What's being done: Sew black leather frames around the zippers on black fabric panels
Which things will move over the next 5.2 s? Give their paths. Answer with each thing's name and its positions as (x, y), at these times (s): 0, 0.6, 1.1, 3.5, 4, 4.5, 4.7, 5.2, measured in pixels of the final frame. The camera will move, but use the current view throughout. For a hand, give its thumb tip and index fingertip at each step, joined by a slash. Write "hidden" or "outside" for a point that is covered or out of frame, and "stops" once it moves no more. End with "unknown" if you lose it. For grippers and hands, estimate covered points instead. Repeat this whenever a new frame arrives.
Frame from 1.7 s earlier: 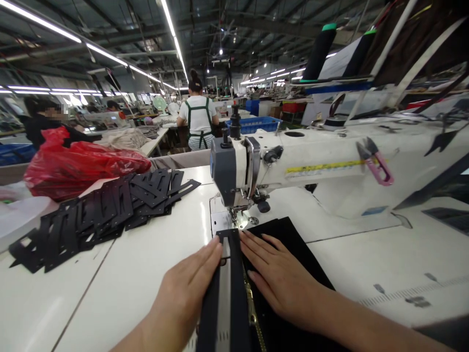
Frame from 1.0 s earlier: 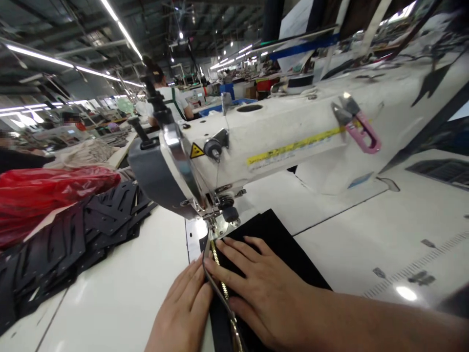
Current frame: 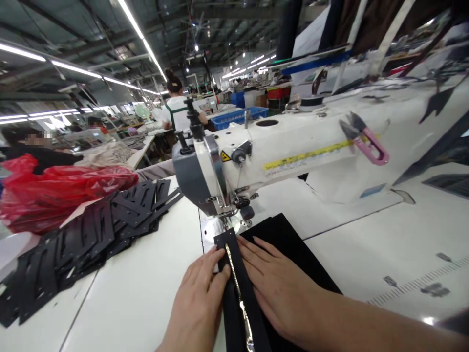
black fabric panel with gold zipper: (286, 264) (282, 250) (276, 234) (283, 262) (280, 253) (272, 239) (269, 230) (270, 220)
black leather zipper frame: (239, 298) (240, 283) (240, 260) (241, 266) (244, 268) (240, 252) (238, 245) (230, 236)
left hand: (221, 282)/(233, 270) (225, 271)/(235, 256) (228, 254)/(238, 242) (223, 264)/(236, 256) (227, 263)/(238, 255) (227, 243)/(234, 239) (224, 236)/(231, 235) (214, 252)/(228, 234)
right hand: (251, 285)/(224, 257) (253, 272)/(226, 249) (254, 255)/(226, 236) (258, 314)/(243, 309) unknown

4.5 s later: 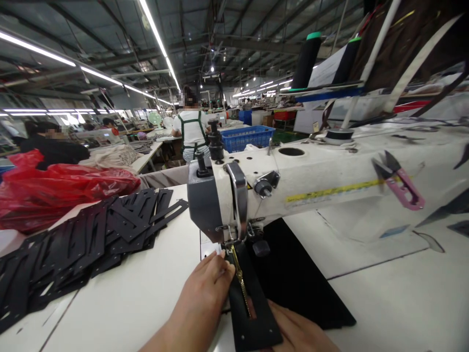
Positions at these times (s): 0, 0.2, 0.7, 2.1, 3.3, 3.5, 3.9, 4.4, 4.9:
black fabric panel with gold zipper: (286, 279) (282, 268) (284, 254) (283, 269) (277, 241) (277, 239) (277, 236) stops
black leather zipper frame: (247, 290) (245, 281) (236, 267) (243, 282) (235, 256) stops
left hand: (233, 277)/(240, 271) (228, 266)/(236, 265) (216, 285)/(233, 264) (237, 304)/(247, 295) (226, 277)/(235, 266) (229, 273)/(237, 263) (229, 263)/(235, 263) (227, 262)/(231, 267) (225, 260)/(229, 266)
right hand: (259, 329)/(240, 315) (259, 311)/(240, 305) (236, 291)/(229, 272) (264, 333)/(240, 319) (252, 271)/(237, 261) (250, 262)/(237, 257) (249, 256)/(232, 256) (246, 252)/(232, 257) (242, 256)/(236, 260)

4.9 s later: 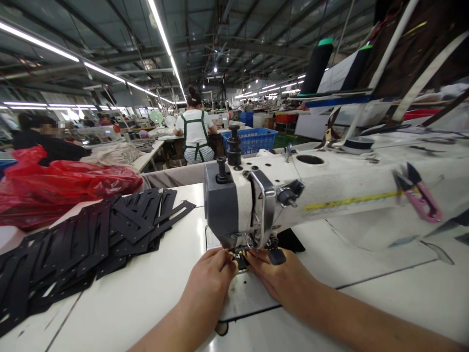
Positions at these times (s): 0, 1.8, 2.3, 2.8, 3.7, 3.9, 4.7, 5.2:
black fabric panel with gold zipper: (286, 242) (315, 286) (291, 299) (305, 314) (300, 333) (301, 334) (294, 320) (291, 316)
black leather zipper frame: (241, 260) (290, 249) (287, 272) (279, 257) (289, 252) (290, 253) (282, 246) (281, 245)
left hand: (234, 266)/(238, 272) (233, 285)/(246, 302) (313, 349)/(334, 341) (242, 289)/(247, 280) (237, 278)/(243, 270) (240, 276)/(243, 269) (234, 266)/(239, 265) (231, 265)/(237, 265)

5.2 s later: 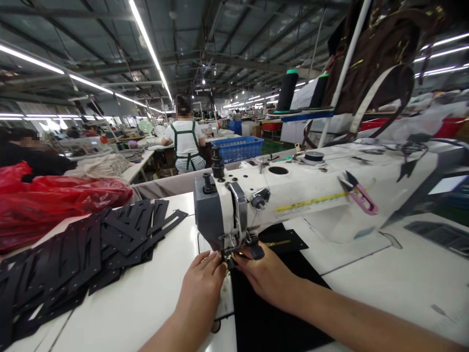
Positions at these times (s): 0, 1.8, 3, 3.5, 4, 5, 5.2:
black fabric panel with gold zipper: (275, 308) (258, 343) (280, 289) (291, 296) (282, 305) (291, 324) (288, 323)
black leather zipper frame: (265, 245) (260, 313) (245, 296) (250, 287) (240, 308) (248, 320) (246, 321)
left hand: (222, 268)/(228, 268) (242, 331)/(242, 295) (228, 285)/(230, 288) (224, 273)/(232, 279) (223, 284)/(226, 300) (230, 308)/(235, 305) (230, 303)/(233, 305)
right hand: (240, 263)/(233, 268) (294, 348)/(268, 328) unknown

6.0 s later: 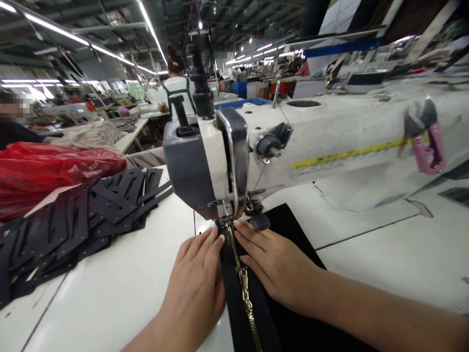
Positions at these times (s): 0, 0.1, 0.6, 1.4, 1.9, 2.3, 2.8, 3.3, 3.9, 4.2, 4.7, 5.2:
black fabric panel with gold zipper: (282, 274) (283, 274) (294, 309) (300, 283) (295, 268) (296, 263) (287, 255) (274, 240) (269, 224) (273, 222) (275, 224) (277, 231)
black leather zipper frame: (245, 290) (246, 290) (251, 298) (249, 300) (253, 308) (253, 300) (250, 289) (242, 266) (236, 246) (237, 249) (237, 246) (236, 244)
left hand: (217, 268)/(227, 238) (218, 268)/(231, 240) (224, 268)/(234, 242) (221, 271)/(232, 242) (226, 292)/(241, 275) (227, 289)/(243, 269) (231, 279)/(241, 263) (227, 261)/(236, 247) (223, 243)/(233, 238) (226, 268)/(238, 251) (227, 262)/(237, 247) (219, 263)/(236, 245)
right hand: (245, 255)/(230, 235) (246, 253)/(231, 232) (246, 255)/(232, 234) outside/(251, 334) (258, 329)/(243, 313) (258, 287)/(243, 272) (247, 275)/(235, 243) (240, 246)/(228, 233) (236, 226)/(229, 228) (236, 232)/(231, 228) (238, 226)/(235, 226) (238, 215)/(239, 224)

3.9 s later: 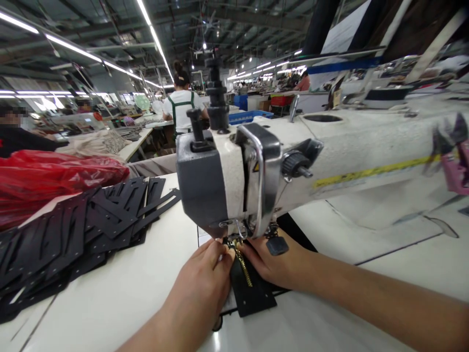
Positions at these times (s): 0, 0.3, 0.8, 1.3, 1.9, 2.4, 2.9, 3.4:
black fabric panel with gold zipper: (282, 244) (287, 242) (289, 244) (291, 251) (289, 252) (289, 241) (286, 241) (285, 233)
black leather zipper frame: (246, 269) (247, 272) (247, 269) (245, 265) (240, 268) (237, 252) (237, 257) (235, 249)
left hand: (232, 265)/(242, 258) (236, 297)/(248, 276) (237, 289)/(247, 271) (227, 288)/(245, 267) (229, 294)/(241, 282) (231, 281)/(243, 268) (228, 291)/(235, 270) (230, 271)/(237, 261)
right hand: (245, 244)/(236, 247) (245, 252)/(239, 247) (247, 245)/(244, 244) (246, 232)/(247, 242) (249, 291)/(236, 294) (253, 281)/(236, 280) (254, 284)/(238, 264) (250, 258)/(234, 254)

